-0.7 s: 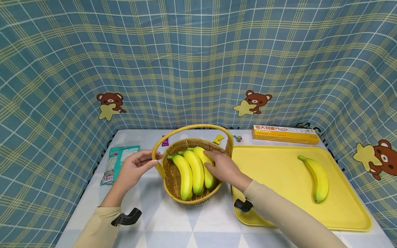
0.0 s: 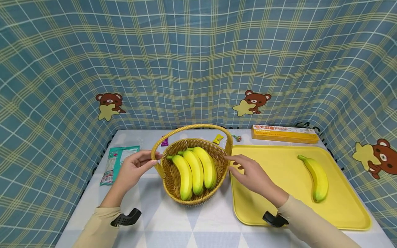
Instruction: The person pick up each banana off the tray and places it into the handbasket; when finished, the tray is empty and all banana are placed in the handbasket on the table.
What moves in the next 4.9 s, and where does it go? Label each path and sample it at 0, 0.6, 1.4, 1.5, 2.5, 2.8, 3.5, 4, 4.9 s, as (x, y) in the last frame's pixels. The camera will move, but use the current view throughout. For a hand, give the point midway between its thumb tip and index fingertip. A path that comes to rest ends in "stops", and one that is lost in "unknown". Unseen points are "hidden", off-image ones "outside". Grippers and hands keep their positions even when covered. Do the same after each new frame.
yellow banana: (319, 176) (319, 176) (318, 176) (318, 176) (302, 171) (289, 169) (255, 175) (222, 173) (179, 177)
right hand: (225, 163) (278, 163) (318, 168) (318, 168) (300, 163) (286, 162) (248, 168) (214, 168) (168, 171)

